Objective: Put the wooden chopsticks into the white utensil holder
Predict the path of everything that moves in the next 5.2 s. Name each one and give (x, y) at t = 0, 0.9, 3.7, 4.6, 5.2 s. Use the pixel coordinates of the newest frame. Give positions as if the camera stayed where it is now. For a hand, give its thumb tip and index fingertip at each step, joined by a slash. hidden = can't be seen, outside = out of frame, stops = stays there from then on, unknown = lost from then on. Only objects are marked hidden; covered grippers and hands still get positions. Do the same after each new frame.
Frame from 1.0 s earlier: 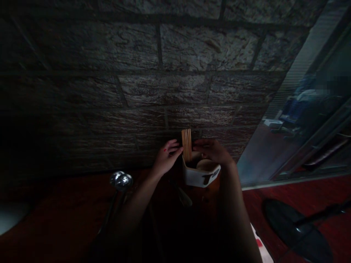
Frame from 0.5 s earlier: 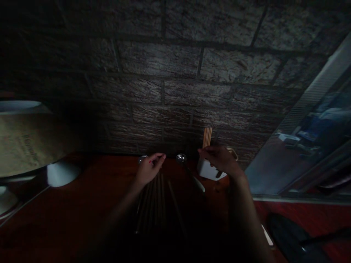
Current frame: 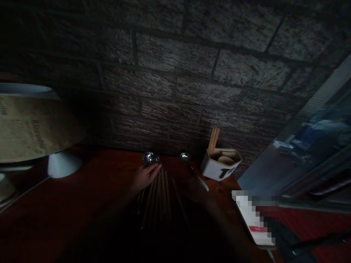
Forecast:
pair of pale wooden chopsticks: (180, 202) (187, 181) (184, 203) stops
small white spoon: (202, 183) hidden (196, 192) (229, 159) (231, 161)
right hand: (180, 188)/(181, 191) (186, 172)/(185, 172) (190, 180)/(190, 181) (231, 158)/(232, 164) (233, 163)/(235, 163)

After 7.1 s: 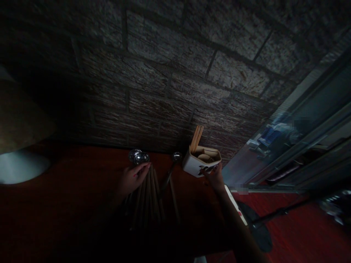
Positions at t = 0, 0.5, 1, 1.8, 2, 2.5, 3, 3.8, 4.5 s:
metal slotted ladle: (176, 159) (176, 159) (173, 157) (167, 156) (151, 165) (151, 161) (195, 147) (247, 140) (231, 146)
left hand: (149, 168)/(151, 164) (149, 168)/(152, 165) (149, 168)/(151, 166) (152, 165)/(151, 155) (150, 162)/(150, 160) (146, 160)/(147, 173) (151, 167)/(151, 176) (154, 170)/(153, 174) (153, 170)/(153, 172)
right hand: (202, 169)/(214, 160) (208, 172)/(213, 168) unknown

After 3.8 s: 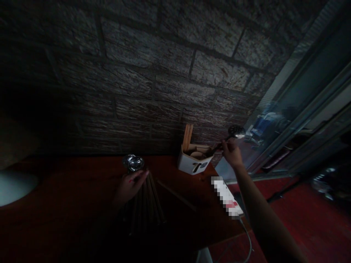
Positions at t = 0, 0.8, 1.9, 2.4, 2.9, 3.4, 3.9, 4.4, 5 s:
pair of pale wooden chopsticks: (177, 196) (177, 196) (177, 196) (177, 196) (177, 196) (177, 196) (177, 196) (173, 191) (168, 184)
metal slotted ladle: (234, 134) (221, 141) hidden (216, 138) (213, 136) stops
left hand: (148, 174)/(148, 177) (146, 173)/(147, 175) (146, 173)/(147, 174) (146, 173)/(147, 175) (145, 173)/(147, 175) (146, 173)/(147, 175) (141, 169)/(143, 168) (144, 170)/(145, 165) (159, 181)/(161, 184)
right hand: (222, 141)/(221, 145) (211, 148)/(212, 151) unknown

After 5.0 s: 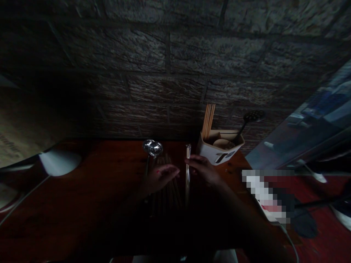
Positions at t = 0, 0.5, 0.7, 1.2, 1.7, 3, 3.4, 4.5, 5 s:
pair of pale wooden chopsticks: (188, 176) (186, 173) (185, 175) (182, 176) (178, 180) (170, 165) (175, 169) (231, 119) (218, 128)
left hand: (177, 170)/(179, 173) (184, 177)/(184, 171) (185, 179)/(186, 179) (184, 177)/(182, 179) (182, 177)/(184, 167) (170, 161)/(170, 160) (177, 168)/(175, 166) (184, 130)/(183, 130) (181, 127)/(181, 128)
right hand: (185, 161)/(185, 160) (188, 159)/(188, 157) (187, 159)/(187, 158) (192, 155)/(192, 144) (190, 161)/(193, 144) (177, 178)/(173, 173) (175, 151)/(173, 152) (242, 106)/(241, 103) (218, 119)/(216, 118)

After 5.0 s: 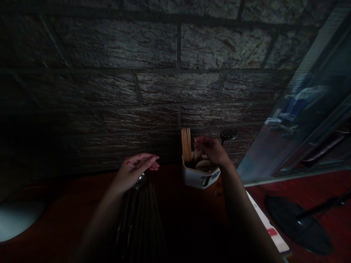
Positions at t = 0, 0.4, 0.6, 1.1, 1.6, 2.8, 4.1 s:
left hand: (155, 159)/(157, 159) (157, 159)/(159, 159) (156, 159)/(159, 159) (154, 158)/(158, 158) (155, 159)/(159, 159) (180, 145)/(176, 140) (187, 147)/(186, 143)
right hand: (195, 143)/(194, 141) (194, 145)/(193, 142) (193, 150)/(192, 147) (193, 152)/(191, 149) (193, 153)/(192, 151) (197, 150)/(197, 141) (194, 152)/(193, 145)

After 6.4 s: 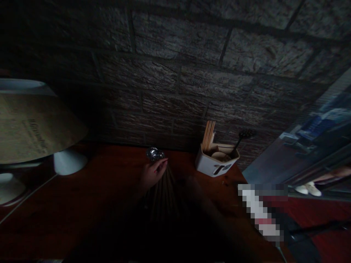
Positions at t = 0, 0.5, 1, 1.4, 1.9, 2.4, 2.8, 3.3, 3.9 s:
pair of wooden chopsticks: hidden (183, 182) (186, 169) (188, 162) (190, 165) (195, 164) (193, 165) (197, 164) (242, 136)
left hand: (166, 164)/(168, 160) (172, 170)/(177, 163) (173, 173)/(176, 171) (180, 180)/(178, 185) (179, 184)/(181, 183) (177, 184)/(182, 174) (178, 184)/(182, 175) (178, 182)/(181, 175) (176, 176)/(177, 173)
right hand: (175, 183)/(176, 189) (181, 176)/(179, 175) (184, 174)/(180, 170) (185, 170)/(184, 167) (190, 166)/(190, 166) (196, 161)/(196, 161) (195, 162)/(195, 160) (199, 161)/(197, 158) (249, 127)/(245, 131)

